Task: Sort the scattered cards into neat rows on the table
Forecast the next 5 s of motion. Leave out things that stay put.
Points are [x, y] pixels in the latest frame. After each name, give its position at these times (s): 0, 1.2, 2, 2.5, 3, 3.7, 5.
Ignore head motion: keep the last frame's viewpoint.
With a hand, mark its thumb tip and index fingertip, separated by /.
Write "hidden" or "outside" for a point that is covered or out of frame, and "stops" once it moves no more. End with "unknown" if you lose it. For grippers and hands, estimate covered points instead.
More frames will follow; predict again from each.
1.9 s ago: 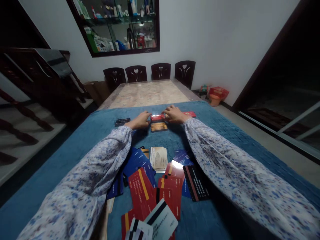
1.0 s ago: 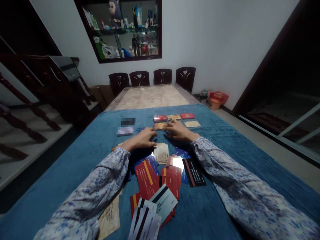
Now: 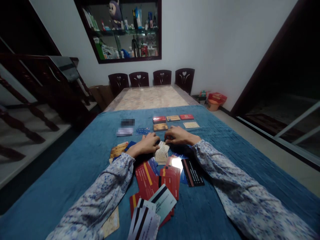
dark card with cream back: [162, 149] [160, 147] [160, 143] [163, 142] [161, 135] [160, 134] [162, 127]
left hand: [158, 147]/[160, 144] [157, 143]/[155, 142] [155, 140]/[155, 138] [159, 145]/[161, 143] [154, 137]/[159, 140] [152, 137]/[159, 133] [157, 136]/[160, 124]
right hand: [167, 142]/[165, 140] [166, 142]/[166, 141] [162, 149]/[164, 144] [168, 144]/[166, 142] [168, 136]/[166, 138] [167, 134]/[164, 130] [171, 131]/[166, 122]

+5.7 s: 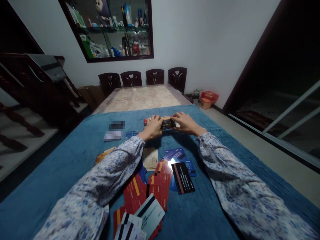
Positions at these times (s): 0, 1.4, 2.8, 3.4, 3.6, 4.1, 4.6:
lavender card with black stripe: [135, 234] [135, 234] [135, 234] [135, 234] [135, 234] [135, 234] outside
pile of assorted cards: [147, 187] [147, 187] [147, 187] [147, 187] [147, 187] [147, 187] [138, 184]
left hand: [160, 130]/[163, 124] [162, 132]/[167, 129] [150, 144]/[154, 140] [129, 158]/[133, 153] [124, 165]/[129, 161] [116, 205]/[125, 197] outside
right hand: [174, 128]/[169, 120] [173, 131]/[170, 128] [173, 141]/[170, 131] [153, 159]/[147, 150] [146, 173]/[140, 164] [143, 239]/[126, 208] outside/[125, 212]

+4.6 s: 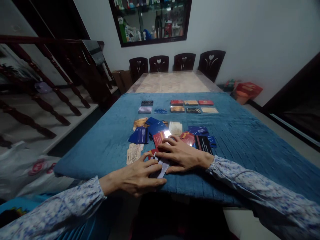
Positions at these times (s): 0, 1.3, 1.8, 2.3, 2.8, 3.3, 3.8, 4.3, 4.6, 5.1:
beige printed card: [134, 154] [134, 154] [134, 154] [134, 154] [134, 154] [134, 154] [134, 154] [134, 154] [135, 149] [134, 147]
lavender card with black stripe: [162, 167] [179, 129] [190, 126] hidden hidden hidden hidden hidden hidden hidden
pile of assorted cards: [165, 141] [172, 131] [176, 129] [170, 128] [174, 129] [172, 130] [169, 130] stops
left hand: [153, 190]/[165, 182] [165, 139]/[181, 134] [177, 135]/[193, 129] [154, 132]/[159, 121] [174, 137]/[174, 127] [157, 156]/[165, 144] [127, 157]/[143, 150] [129, 150]/[144, 146] [125, 148]/[142, 144] [131, 143]/[137, 145]
right hand: [165, 172]/[155, 155] [183, 130]/[180, 124] [194, 123]/[190, 120] [183, 147]/[176, 129] [188, 134]/[187, 123] [190, 132]/[191, 123] stops

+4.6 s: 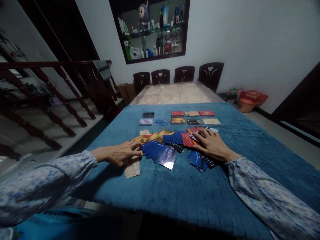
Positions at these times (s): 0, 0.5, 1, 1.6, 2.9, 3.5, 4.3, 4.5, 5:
beige printed card: [133, 167] [132, 166] [153, 144] [169, 138] [162, 136] [161, 136] [162, 133] [163, 132] [165, 129]
left hand: [125, 162]/[142, 159] [131, 158]/[137, 160] [153, 143]/[153, 143] [162, 136]/[164, 138] [158, 144]/[159, 141] [159, 144]/[158, 145] [156, 136]/[160, 135] [156, 135]/[160, 134] [156, 133]/[160, 132]
right hand: [192, 145]/[191, 134] [192, 145]/[191, 134] [192, 145]/[191, 134] [192, 144]/[190, 134] [171, 141]/[168, 134] [168, 147]/[169, 142] [172, 135]/[171, 137] [173, 134]/[172, 137] [174, 133]/[172, 134]

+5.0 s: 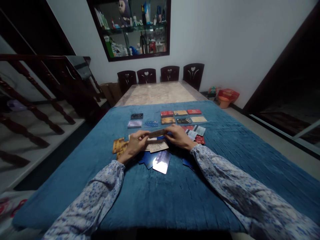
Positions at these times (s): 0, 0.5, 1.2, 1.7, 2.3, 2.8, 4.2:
beige printed card: [157, 133] [160, 133] [161, 135] [161, 134] [166, 129] [179, 124] [199, 115]
left hand: [147, 137]/[150, 135] [150, 137]/[155, 135] [151, 136]/[154, 132] [152, 135]/[155, 135] [156, 129]/[158, 129] [166, 126]/[170, 122] [190, 120]/[190, 119]
right hand: [165, 135]/[163, 136] [165, 134]/[162, 134] [164, 131]/[160, 131] [165, 133]/[161, 131] [172, 133]/[167, 124] [182, 129]/[179, 120] [203, 119]/[198, 116]

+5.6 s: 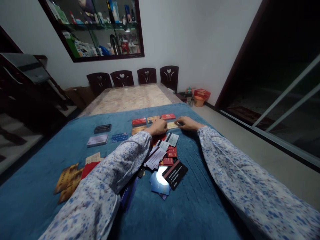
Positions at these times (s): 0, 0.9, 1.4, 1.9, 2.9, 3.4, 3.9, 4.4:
lavender card with black stripe: [156, 157] [156, 157] [157, 155] [158, 154] [154, 149] [154, 147] [152, 144] [148, 145]
left hand: [166, 130]/[166, 129] [152, 145]/[154, 144] [153, 164]/[154, 158] [154, 169]/[154, 163] [141, 156]/[150, 148] [140, 155]/[147, 148] [141, 153]/[144, 153] [138, 148]/[139, 146]
right hand: [178, 126]/[173, 125] [169, 132]/[165, 133] [161, 153]/[156, 151] [161, 160]/[156, 155] [162, 147]/[155, 142] [161, 147]/[155, 139] [155, 140]/[154, 140] [142, 144]/[141, 142]

